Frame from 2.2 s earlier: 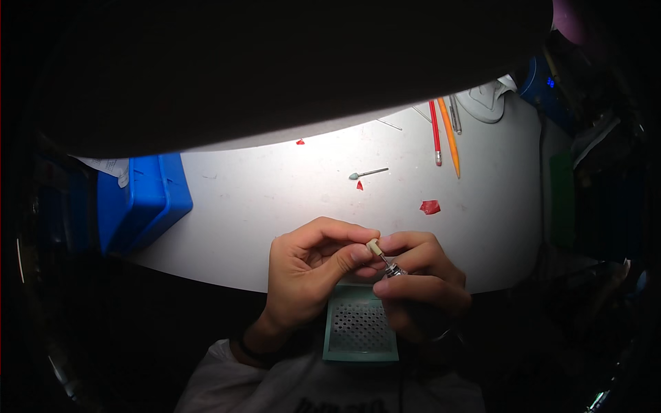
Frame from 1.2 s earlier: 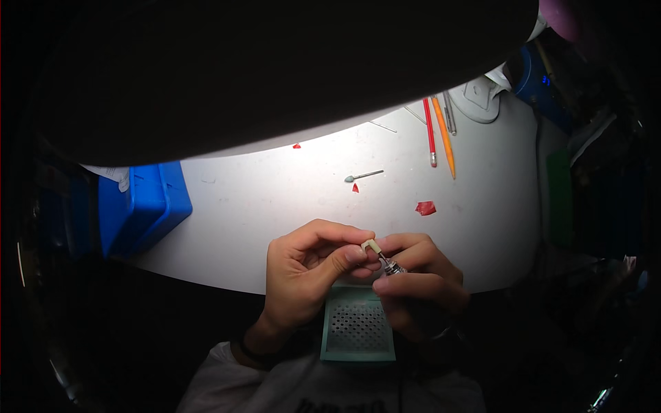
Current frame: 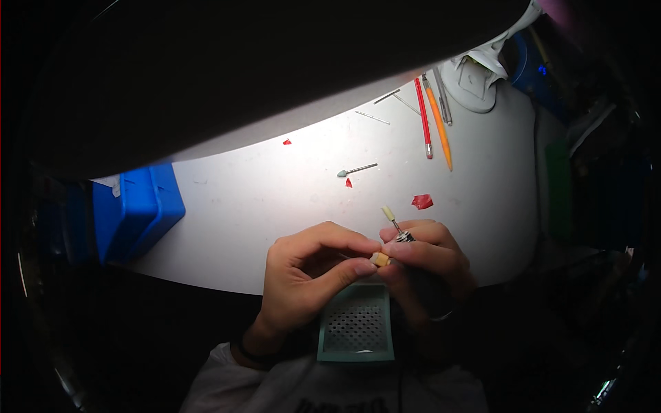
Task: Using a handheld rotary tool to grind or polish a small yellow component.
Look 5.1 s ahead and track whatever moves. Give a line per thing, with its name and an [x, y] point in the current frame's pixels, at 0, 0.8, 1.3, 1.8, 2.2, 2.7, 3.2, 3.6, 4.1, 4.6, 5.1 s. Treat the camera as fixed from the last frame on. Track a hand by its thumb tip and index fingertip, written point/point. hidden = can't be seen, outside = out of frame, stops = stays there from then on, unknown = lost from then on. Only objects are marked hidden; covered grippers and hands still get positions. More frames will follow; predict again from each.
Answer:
black handheld rotary tool: [426, 282] [425, 274] [425, 276] [421, 278] [428, 290] [423, 307] [419, 309] [420, 309] stops
small ivory dental crown: [375, 258] [376, 259] [374, 255] [372, 254] [370, 248] [365, 246] [364, 246] [364, 247] [365, 246] stops
left hand: [366, 269]/[371, 246] [368, 266]/[373, 249] [363, 264]/[370, 246] [363, 261]/[370, 244] [361, 258]/[365, 237] [357, 255]/[361, 236] [356, 254]/[361, 236] [355, 254]/[357, 236] [356, 255]/[361, 236] [357, 251]/[364, 235] [359, 252]/[367, 236]
right hand: [379, 268]/[391, 247] [379, 265]/[392, 241] [378, 267]/[392, 243] [374, 268]/[385, 244] [381, 273]/[390, 258] [384, 299]/[375, 287] [382, 299]/[370, 287] [381, 296]/[372, 285] [383, 298]/[372, 285] [385, 292]/[380, 283] [380, 291]/[376, 284]

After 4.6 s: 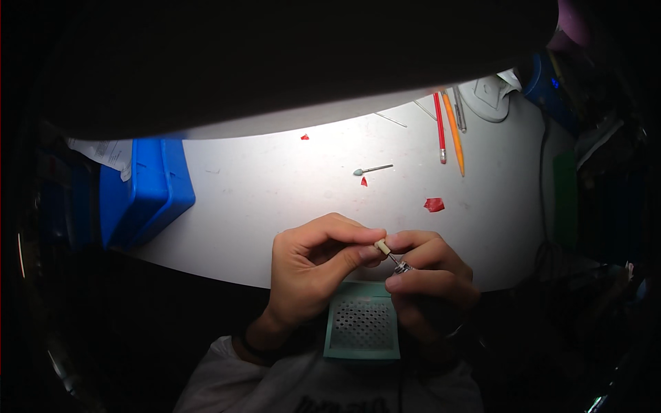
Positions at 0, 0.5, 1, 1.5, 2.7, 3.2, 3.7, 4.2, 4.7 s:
black handheld rotary tool: [433, 308] [432, 308] [431, 308] [431, 307] [433, 306] [431, 306] [435, 278] stops
small ivory dental crown: [380, 244] [380, 243] [380, 242] [380, 241] [380, 241] [379, 240] [385, 252] stops
left hand: [368, 250]/[376, 235] [370, 251]/[378, 235] [370, 249]/[378, 234] [369, 247]/[379, 233] [370, 245]/[380, 233] [369, 245]/[379, 232] [375, 258]/[381, 240] stops
right hand: [393, 292]/[390, 282] [388, 291]/[387, 283] [392, 289]/[389, 281] [390, 290]/[390, 282] [390, 288]/[392, 279] [390, 283]/[392, 276] [391, 263]/[407, 244] [390, 266]/[403, 247] [391, 266]/[402, 248]

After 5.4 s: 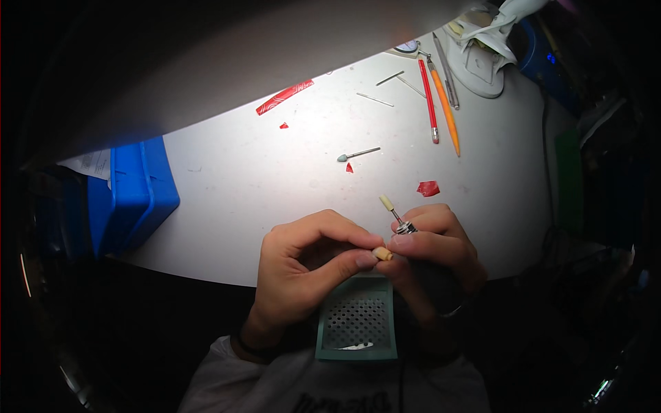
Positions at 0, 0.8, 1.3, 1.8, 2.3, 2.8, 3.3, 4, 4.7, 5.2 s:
black handheld rotary tool: [430, 274] [428, 270] [428, 271] [429, 273] [430, 275] [431, 304] [424, 308] [423, 308] [421, 307] [433, 305]
small ivory dental crown: [377, 251] [378, 243] [378, 245] [376, 250] [376, 250] [370, 234] [370, 235] [369, 235] [369, 235] [370, 225]
small yellow tooth die: [384, 254] [382, 249] [381, 250] [382, 252] [383, 252] [383, 279] hidden hidden hidden [386, 280]
left hand: [367, 259]/[373, 242] [362, 258]/[368, 238] [361, 258]/[366, 235] [363, 257]/[370, 235] [365, 258]/[372, 235] [360, 245]/[366, 221] [358, 246]/[364, 225] [359, 244]/[361, 225] [358, 242]/[361, 224] [358, 236]/[367, 215]
right hand: [379, 266]/[392, 241] [380, 258]/[391, 237] [379, 262]/[390, 239] [377, 265]/[388, 240] [375, 265]/[391, 241] [385, 279]/[385, 275] [383, 289]/[371, 280] [385, 286]/[374, 280] [383, 286]/[370, 278] [383, 276]/[386, 273]

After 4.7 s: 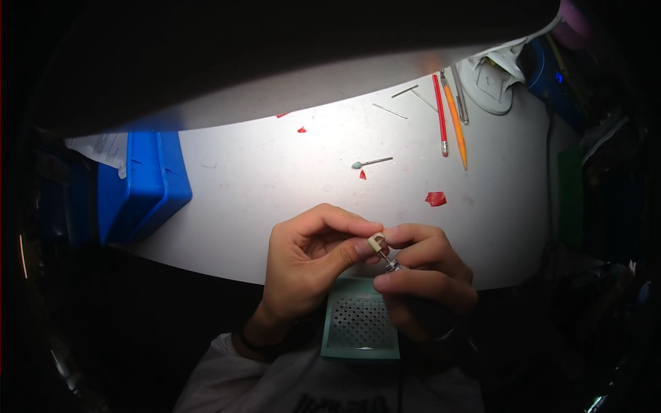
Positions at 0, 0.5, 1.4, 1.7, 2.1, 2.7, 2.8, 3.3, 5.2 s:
right hand: [389, 288]/[379, 278] [390, 278]/[394, 274] [385, 282]/[381, 274] stops

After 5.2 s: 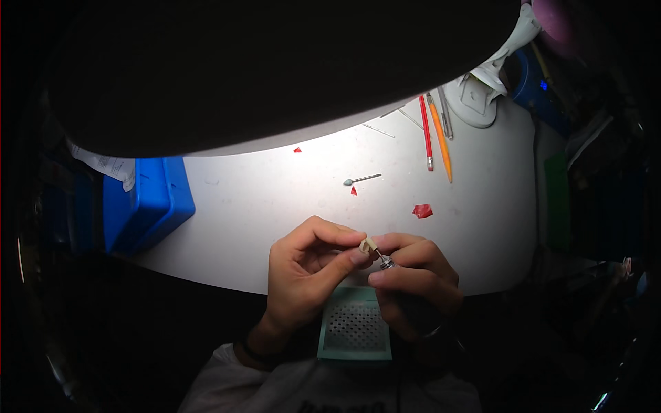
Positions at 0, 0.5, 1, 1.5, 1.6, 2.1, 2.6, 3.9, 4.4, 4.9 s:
right hand: [378, 286]/[371, 279] [375, 287]/[368, 282] [374, 294]/[365, 289] [376, 293]/[366, 288] [379, 293]/[369, 286] [379, 295]/[365, 292] [378, 297]/[367, 289] [376, 289]/[372, 283] stops

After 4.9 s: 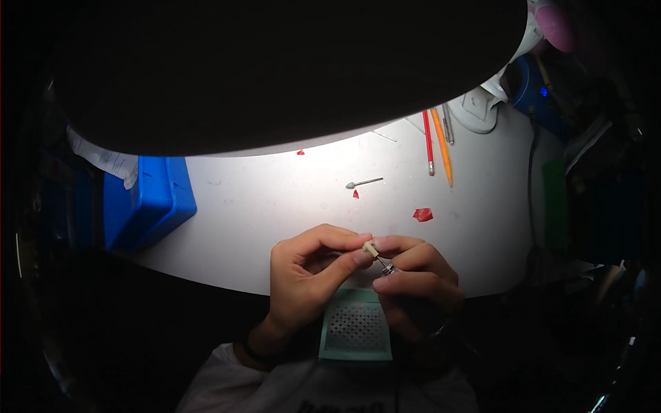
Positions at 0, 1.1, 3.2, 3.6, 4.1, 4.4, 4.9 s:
black handheld rotary tool: [418, 309] [426, 289] [421, 280] [421, 282] [419, 281] [419, 282] [425, 302]
small ivory dental crown: [368, 246] [378, 259] [376, 259] [375, 259] [375, 258] [376, 256] [370, 247]
small yellow tooth die: hidden [385, 260] [383, 260] [382, 259] [381, 260] [383, 259] [385, 285]
left hand: [360, 254]/[365, 239] [369, 268]/[369, 250] [367, 267]/[374, 251] [365, 267]/[370, 247] [364, 265]/[370, 248] [368, 266]/[373, 245] [362, 254]/[368, 240]
right hand: [378, 291]/[375, 285] [381, 269]/[395, 254] [382, 269]/[390, 249] [380, 271]/[390, 250] [379, 270]/[389, 250] [379, 270]/[390, 248] [388, 285]/[391, 275]

